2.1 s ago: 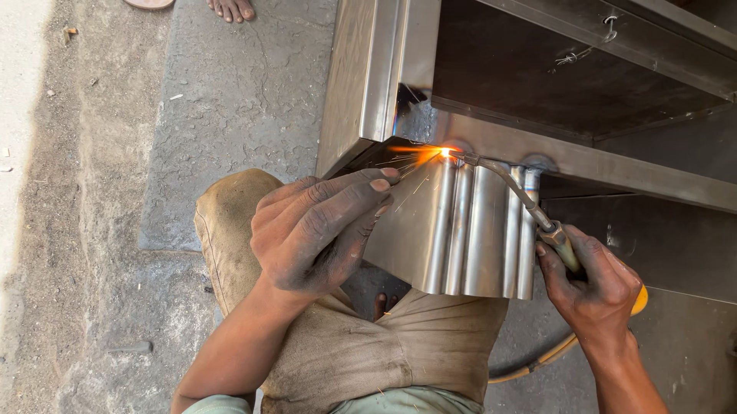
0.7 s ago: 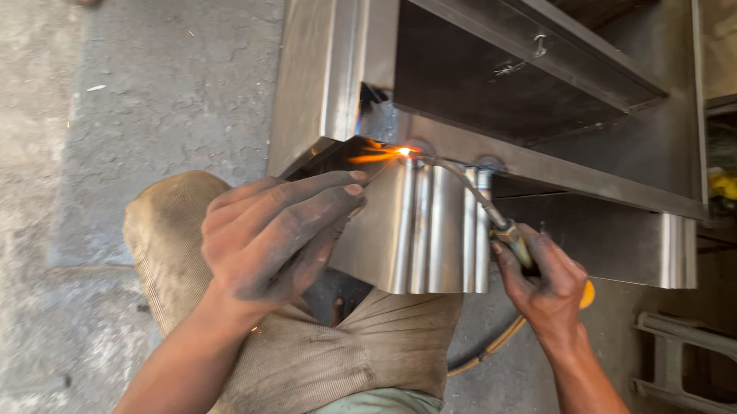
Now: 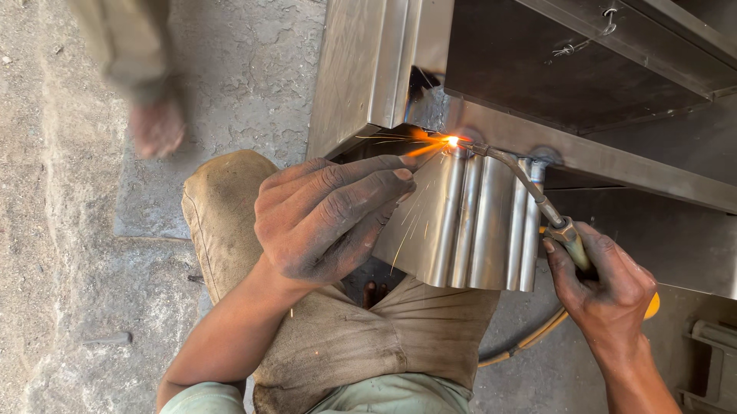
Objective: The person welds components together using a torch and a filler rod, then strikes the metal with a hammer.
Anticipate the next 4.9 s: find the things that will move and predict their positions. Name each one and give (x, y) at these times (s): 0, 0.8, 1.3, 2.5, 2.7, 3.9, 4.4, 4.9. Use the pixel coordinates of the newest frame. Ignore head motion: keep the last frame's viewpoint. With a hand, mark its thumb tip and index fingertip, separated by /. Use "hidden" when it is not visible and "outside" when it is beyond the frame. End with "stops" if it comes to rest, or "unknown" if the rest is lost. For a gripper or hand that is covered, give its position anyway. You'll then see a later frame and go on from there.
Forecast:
gas welding torch: (555, 219) (557, 221) (557, 220) (520, 223) stops
short thin filler wire: (426, 160) (424, 154) (427, 159) (535, 177) (547, 174) (523, 182) (529, 179) (530, 179)
left hand: (408, 190)/(393, 183) (400, 184)/(401, 172) (409, 187)/(408, 175) (498, 202)/(512, 187) (511, 195)/(527, 181) (505, 207)/(490, 205) (513, 204)/(498, 202) (515, 207)/(502, 202)
right hand: (553, 239)/(573, 225) (555, 245)/(577, 227) (555, 246)/(577, 226) (518, 241)/(537, 227) (515, 237)/(534, 224) (509, 238)/(526, 226) stops

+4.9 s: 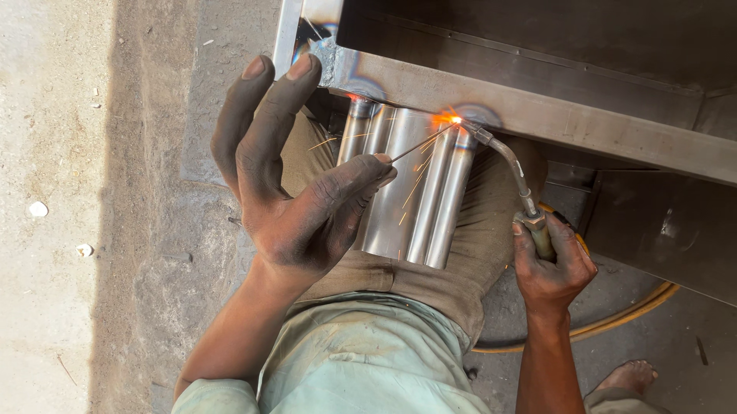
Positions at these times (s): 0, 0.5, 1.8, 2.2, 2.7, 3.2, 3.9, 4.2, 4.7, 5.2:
gas welding torch: (529, 205) (531, 206) (531, 207) (531, 206) (530, 206) (526, 206) (523, 209) (527, 210) (509, 195) (515, 198)
short thin filler wire: (419, 145) (420, 145) (422, 142) (419, 141) (418, 142) (416, 139) (422, 141) (406, 142) (378, 124) (370, 119)
left hand: (398, 175)/(382, 168) (396, 182)/(386, 171) (402, 171)/(385, 164) (398, 171)/(388, 160) (405, 160)/(390, 160) (397, 167)/(386, 159) (404, 168)/(390, 160) (375, 172)/(359, 156) (354, 146)/(339, 124) (351, 153)/(334, 131)
right hand: (518, 226)/(540, 214) (518, 226)/(543, 215) (517, 228)/(542, 219) (518, 226)/(541, 217) (517, 226)/(543, 216) (515, 227)/(539, 216) (513, 229)/(535, 221) (514, 230)/(539, 221) (500, 220)/(521, 211) (505, 221)/(529, 207)

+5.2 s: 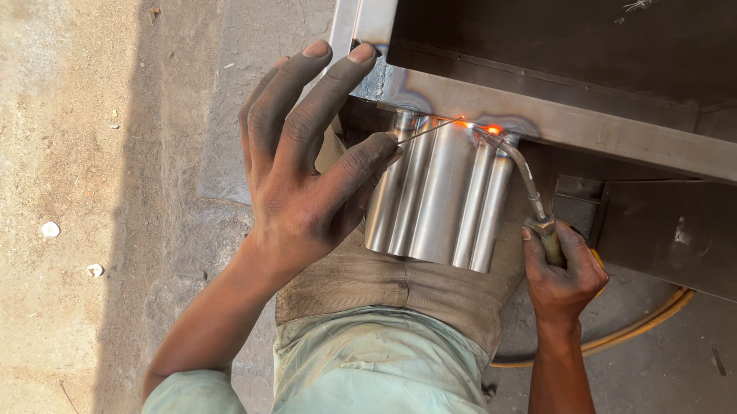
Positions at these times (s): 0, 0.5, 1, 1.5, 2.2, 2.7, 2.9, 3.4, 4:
gas welding torch: (538, 208) (538, 208) (541, 210) (541, 211) (542, 210) (541, 209) (542, 209) (543, 208) (570, 208)
left hand: (407, 163)/(391, 143) (415, 159)/(404, 139) (415, 159)/(404, 142) (422, 157)/(411, 141) (423, 156)/(415, 140) (420, 160)/(416, 138) (420, 162)/(413, 138) (419, 158)/(415, 139) (425, 156)/(418, 139)
right hand: (528, 230)/(552, 216) (528, 230)/(553, 217) (530, 231)/(556, 217) (531, 231)/(555, 217) (530, 230)/(554, 216) (529, 230)/(554, 217) (531, 231)/(555, 216) (534, 230)/(557, 214) (544, 226)/(565, 222)

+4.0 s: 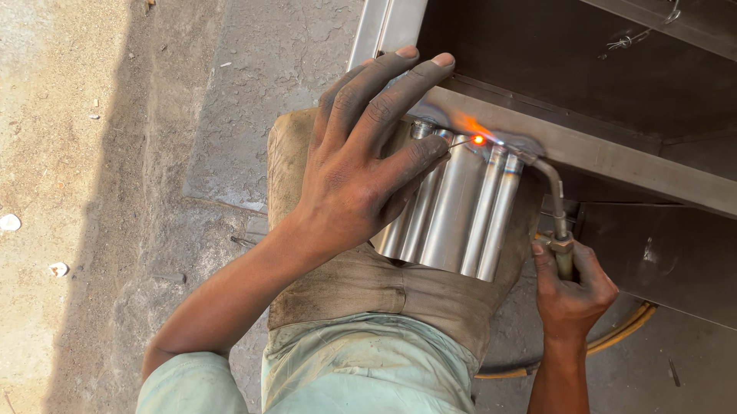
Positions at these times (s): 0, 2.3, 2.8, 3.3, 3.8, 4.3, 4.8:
gas welding torch: (560, 225) hidden hidden hidden (553, 218) (539, 219) (540, 221)
long metal rod with bent end: hidden hidden hidden (197, 195) (8, 188) (124, 173) (175, 210)
left hand: (446, 169)/(441, 153) (247, 202)/(235, 212) (270, 228)/(270, 229) (183, 217)/(187, 207) (155, 195)/(149, 188) (326, 160)/(316, 149) (332, 177)/(333, 158)

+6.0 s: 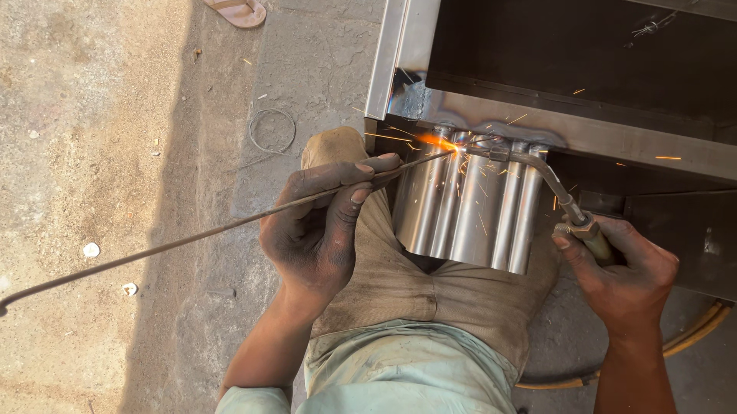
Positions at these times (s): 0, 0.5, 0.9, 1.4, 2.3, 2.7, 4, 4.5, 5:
gas welding torch: (573, 212) (596, 202) (594, 207) (586, 215) (587, 223) (585, 221) (580, 224) (573, 221) (573, 224)
long metal rod with bent end: (226, 227) (230, 228) (244, 217) (262, 205) (270, 178) (273, 183) (282, 191) stops
left hand: (362, 185)/(361, 170) (361, 186)/(357, 174) (355, 183)/(352, 168) (348, 178)/(344, 173) (336, 166)/(332, 156) (337, 169)/(329, 161) (339, 176)/(331, 168) (338, 176)/(329, 168) (343, 174)/(337, 169)
right hand: (559, 235)/(579, 221) (581, 232)/(600, 224) (584, 235)/(604, 223) (572, 241)/(592, 233) (563, 253)/(588, 253) (561, 254)/(587, 246) (561, 247)/(584, 234) stops

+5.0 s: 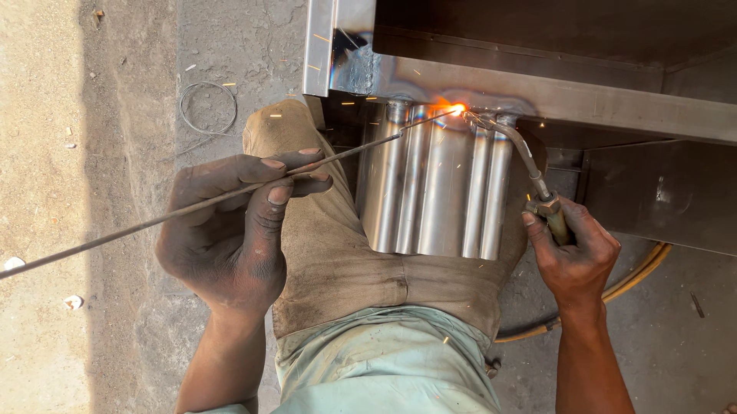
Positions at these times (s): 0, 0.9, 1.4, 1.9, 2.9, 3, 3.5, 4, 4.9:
gas welding torch: (541, 189) (541, 187) (526, 174) stops
short thin filler wire: (428, 120) (427, 119) (371, 121) (387, 119) (395, 123) stops
long metal rod with bent end: (196, 207) (197, 208) (141, 224) (153, 225) (162, 224) (165, 224) (169, 226) (176, 224) (174, 221)
left hand: (275, 173)/(266, 166) (274, 176)/(262, 166) (199, 193)/(188, 184) (243, 187)/(238, 183) (252, 189)/(246, 185) (254, 191)/(248, 187) (258, 190)/(252, 187) (268, 188)/(263, 184) (269, 185)/(260, 181)
right hand: (526, 215)/(547, 199) (526, 213)/(548, 202) (530, 197)/(551, 181) (528, 196)/(546, 183) stops

